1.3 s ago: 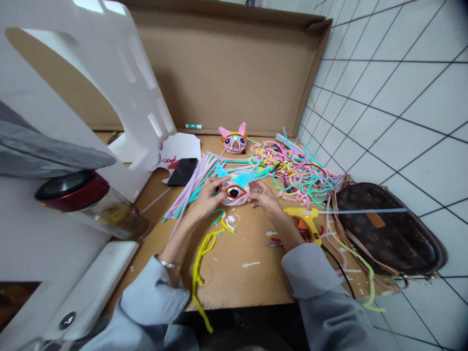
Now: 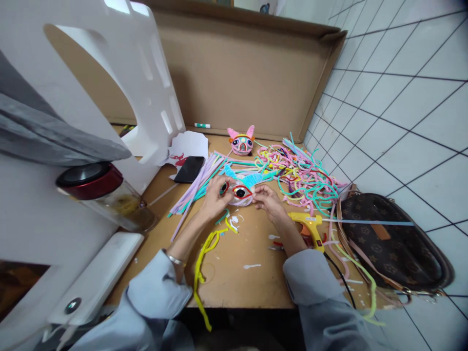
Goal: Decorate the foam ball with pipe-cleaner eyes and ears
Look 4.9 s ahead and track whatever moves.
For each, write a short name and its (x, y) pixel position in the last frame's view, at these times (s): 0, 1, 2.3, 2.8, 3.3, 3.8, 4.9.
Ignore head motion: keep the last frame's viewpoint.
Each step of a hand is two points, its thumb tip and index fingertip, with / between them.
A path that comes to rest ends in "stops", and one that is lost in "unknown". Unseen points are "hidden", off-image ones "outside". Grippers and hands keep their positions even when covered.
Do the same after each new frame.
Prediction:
yellow hot glue gun: (310, 221) (310, 221) (310, 221) (310, 221) (305, 221) (300, 208) hidden
left hand: (231, 194)/(234, 187) (233, 190)/(234, 191) (241, 192)/(226, 191) (241, 193)/(226, 190) (240, 193)/(226, 190) (238, 190)/(224, 189) (235, 188)/(223, 188)
right hand: (253, 196)/(257, 192) (253, 196)/(256, 193) (249, 195)/(252, 194) (248, 196)/(252, 195) (302, 228)/(316, 231) (289, 216)/(304, 211) unknown

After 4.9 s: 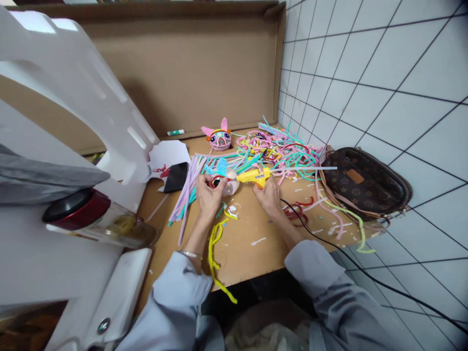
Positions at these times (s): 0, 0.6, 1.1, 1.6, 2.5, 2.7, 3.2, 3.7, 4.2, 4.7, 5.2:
yellow hot glue gun: hidden (256, 177) (258, 177) (285, 191) (289, 193) stops
left hand: (224, 179)/(212, 182) (223, 180)/(211, 181) (225, 180)/(212, 182) (224, 180)/(212, 182) (224, 180)/(213, 182) (225, 180)/(213, 182) (229, 180)/(216, 182) (220, 183)/(224, 181) stops

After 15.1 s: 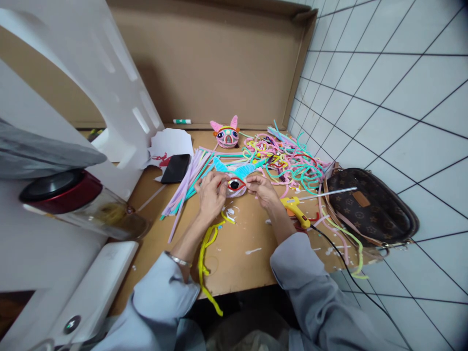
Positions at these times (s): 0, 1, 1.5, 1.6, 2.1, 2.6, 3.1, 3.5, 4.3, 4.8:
left hand: (224, 182)/(230, 181) (225, 181)/(228, 179) (228, 181)/(230, 179) (230, 182)/(232, 179) (230, 182)/(232, 178) (234, 182)/(232, 179) (228, 179)/(231, 180) (226, 180)/(230, 179) (217, 173)/(219, 170) (202, 147)/(223, 166)
right hand: (245, 186)/(248, 182) (245, 186)/(249, 181) (261, 172)/(258, 166) (252, 173)/(250, 163) (255, 167)/(251, 163) (246, 180)/(239, 179) (242, 183)/(236, 180) (250, 178)/(250, 174) (230, 190)/(246, 167) (236, 184)/(247, 167)

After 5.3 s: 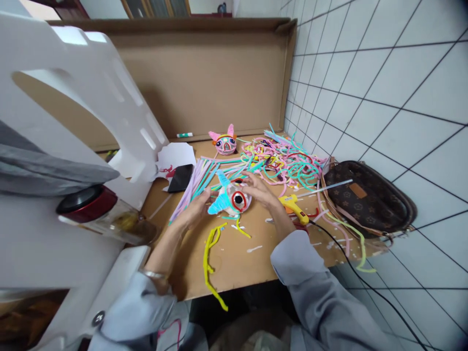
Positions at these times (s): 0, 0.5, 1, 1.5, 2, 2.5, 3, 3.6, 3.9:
left hand: (214, 185)/(222, 196) (224, 201)/(217, 180) (237, 205)/(236, 188) (238, 205)/(238, 192) (237, 206)/(232, 193) (237, 212)/(235, 196) (237, 212)/(235, 195) stops
right hand: (238, 189)/(239, 174) (238, 197)/(233, 178) (237, 200)/(232, 178) (236, 199)/(239, 189) (236, 200)/(237, 191) (237, 200)/(238, 192) (276, 190)/(276, 192) (285, 210)/(294, 208) (287, 205)/(298, 202)

